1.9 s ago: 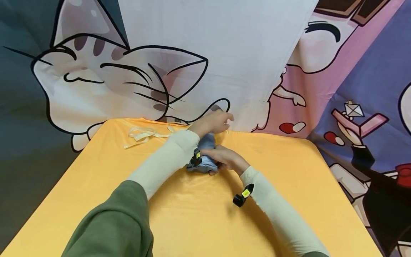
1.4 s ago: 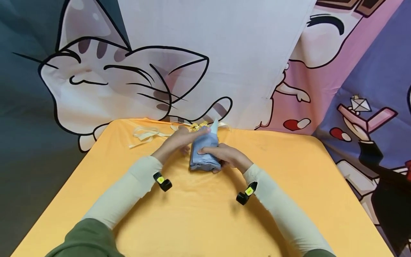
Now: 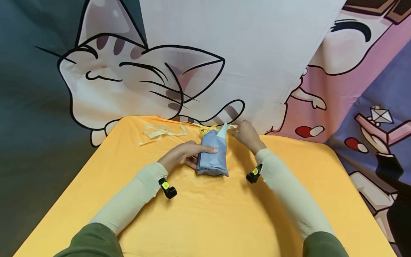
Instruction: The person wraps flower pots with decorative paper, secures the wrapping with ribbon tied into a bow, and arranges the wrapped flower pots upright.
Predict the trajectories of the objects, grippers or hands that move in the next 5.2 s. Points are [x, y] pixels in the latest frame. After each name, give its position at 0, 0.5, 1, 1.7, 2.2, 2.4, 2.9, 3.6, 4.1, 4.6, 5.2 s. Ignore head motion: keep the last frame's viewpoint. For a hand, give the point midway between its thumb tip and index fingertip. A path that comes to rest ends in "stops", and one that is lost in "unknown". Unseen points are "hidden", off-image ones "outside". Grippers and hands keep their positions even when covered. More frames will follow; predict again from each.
cream ribbon: [170, 133] [171, 133] [193, 133] stops
left hand: [211, 154] [211, 154] [211, 154] [211, 153] [210, 153] [208, 152] [151, 141] [171, 129] [159, 128] [211, 153] [211, 153]
right hand: [232, 129] [238, 130] [292, 140] [227, 153] [209, 158] [209, 159] [209, 159] [209, 159] [210, 159] [209, 159] [236, 148]

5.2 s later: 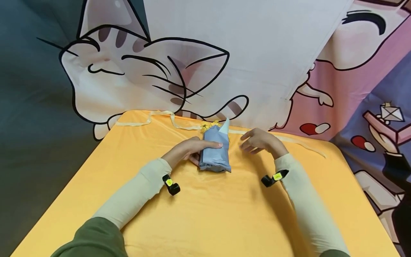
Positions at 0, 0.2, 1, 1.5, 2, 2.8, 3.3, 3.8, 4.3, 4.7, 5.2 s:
flower pot wrapped in blue paper: [215, 148] [215, 147] [214, 148] [214, 147] [215, 143] [221, 142] stops
cream ribbon: [196, 128] [196, 128] [198, 129] [197, 128] [196, 131] [238, 150] [187, 130] [187, 130] [202, 143] stops
left hand: [214, 149] [214, 149] [214, 152] [214, 150] [214, 144] [220, 145] [220, 143] [207, 135] [182, 140] [178, 137] [164, 128]
right hand: [239, 145] [247, 133] [253, 135] [227, 132] [227, 149] [239, 149] [221, 154] [218, 152] stops

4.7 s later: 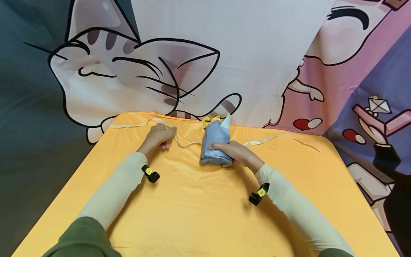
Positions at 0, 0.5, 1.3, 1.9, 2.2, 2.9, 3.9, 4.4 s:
cream ribbon: [195, 143] [194, 144] [196, 144] [196, 143] [197, 143] [221, 131] [216, 132] [214, 132]
left hand: [172, 137] [158, 129] [152, 128] [150, 102] [189, 90] [213, 126] [215, 146] [214, 147]

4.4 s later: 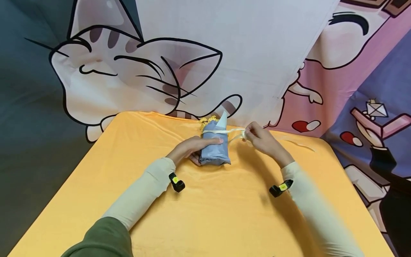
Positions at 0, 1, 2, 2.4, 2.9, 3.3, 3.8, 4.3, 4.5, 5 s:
cream ribbon: [217, 132] [217, 131] [216, 132] [216, 132] [216, 132] [216, 133] [209, 133] [216, 131] stops
right hand: [244, 134] [261, 137] [291, 161] [299, 145] [281, 132] [224, 120] [172, 112] [225, 142] [220, 155] [211, 145]

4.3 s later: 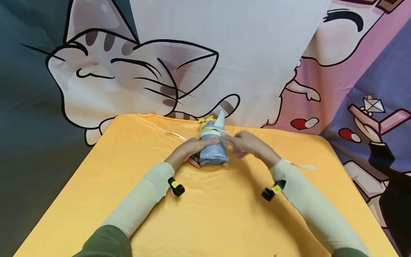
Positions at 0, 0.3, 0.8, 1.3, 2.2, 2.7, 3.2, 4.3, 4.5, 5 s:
left hand: [212, 148] [212, 148] [212, 147] [196, 134] [163, 135] [167, 131] [177, 131] [206, 135] [209, 133] [213, 132]
right hand: [223, 142] [219, 155] [209, 145] stops

